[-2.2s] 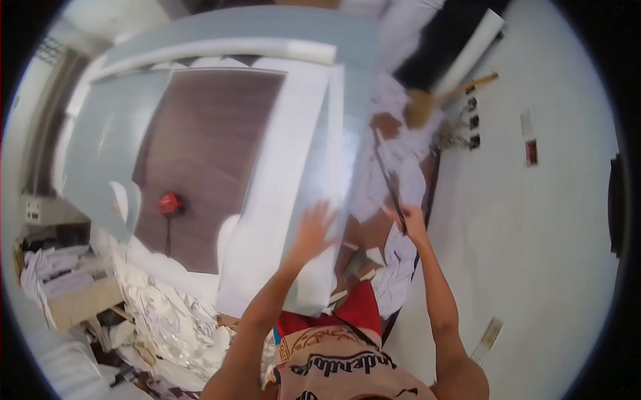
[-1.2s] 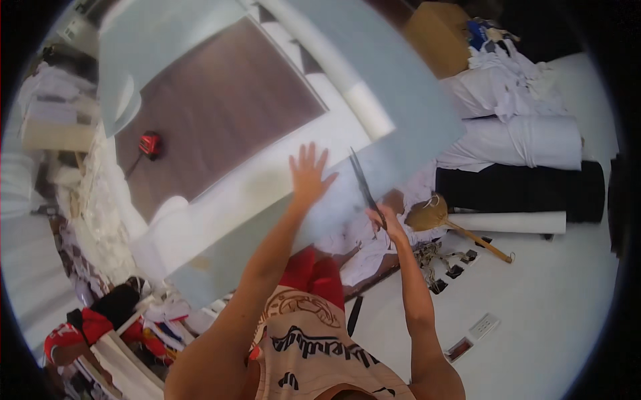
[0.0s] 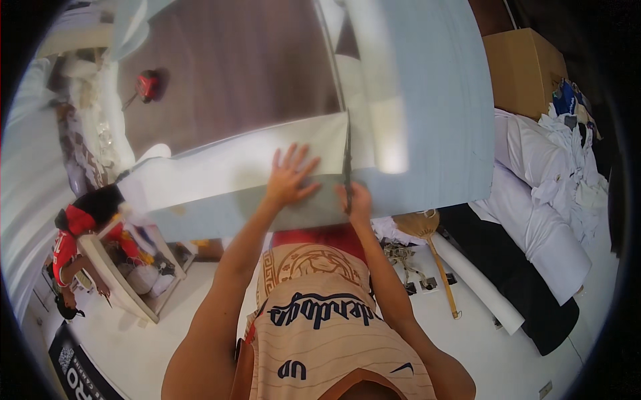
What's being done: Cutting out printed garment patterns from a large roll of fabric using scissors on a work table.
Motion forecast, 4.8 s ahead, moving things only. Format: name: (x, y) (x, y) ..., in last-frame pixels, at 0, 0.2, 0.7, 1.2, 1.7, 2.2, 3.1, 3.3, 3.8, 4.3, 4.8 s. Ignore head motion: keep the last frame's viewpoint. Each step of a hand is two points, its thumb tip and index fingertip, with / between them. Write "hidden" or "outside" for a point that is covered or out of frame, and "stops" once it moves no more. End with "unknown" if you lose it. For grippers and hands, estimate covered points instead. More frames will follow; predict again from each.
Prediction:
large black scissors: (348, 170) (348, 166) (352, 154) (354, 155) (354, 149) (352, 138) (345, 100) (341, 92) (338, 67) (329, 33) (321, 9)
brown printed garment panel: (238, 68) (238, 68) (238, 68) (236, 78) (236, 74) (236, 66) (234, 62) (231, 61) (228, 57) stops
wide white offcut strip: (235, 165) (239, 165) (229, 169) (222, 175) stops
left hand: (318, 184)/(318, 158) (317, 184)/(318, 157) (306, 187)/(306, 160) (337, 119)/(340, 123) (336, 108)/(336, 118) stops
right hand: (333, 187)/(344, 198) (334, 183)/(343, 196) (343, 174)/(349, 182) (342, 176)/(353, 184) (344, 169)/(352, 177) (343, 159)/(353, 170) (336, 121)/(343, 133) (335, 112)/(341, 124) (327, 82)/(341, 98) (318, 45)/(332, 63) (309, 12)/(325, 29)

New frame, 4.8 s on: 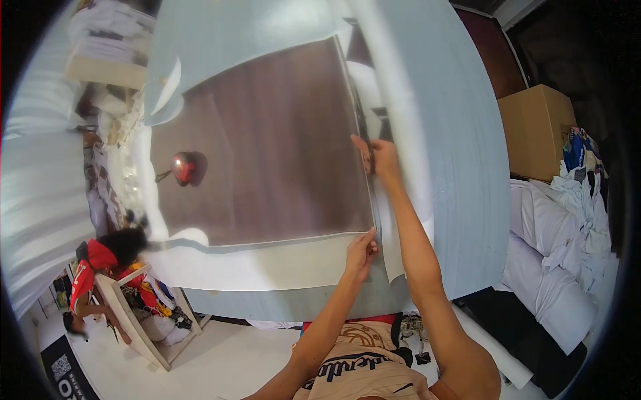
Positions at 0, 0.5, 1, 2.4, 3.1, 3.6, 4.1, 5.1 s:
large black scissors: (366, 135) (360, 114) (350, 88) (425, 299) (438, 278) (412, 271) (415, 272) (384, 267)
brown printed garment panel: (266, 155) (266, 156) (261, 153) (183, 202) stops
wide white offcut strip: (258, 267) (258, 267) (258, 267) (258, 267) (258, 267) (258, 267) (258, 267) (188, 342)
left hand: (372, 229)/(372, 238) (371, 230)/(372, 237) (371, 229)/(373, 234) (370, 305)/(377, 291) (389, 299)/(387, 287) (378, 296)/(377, 281) (399, 271)/(381, 262) (222, 317)/(210, 314)
right hand: (355, 140)/(368, 157) (353, 120)/(363, 135) (344, 90)/(354, 105) (401, 320)/(406, 319) (416, 300)/(421, 299) (404, 295)/(410, 294) (408, 295)/(412, 291) (391, 288)/(395, 284)

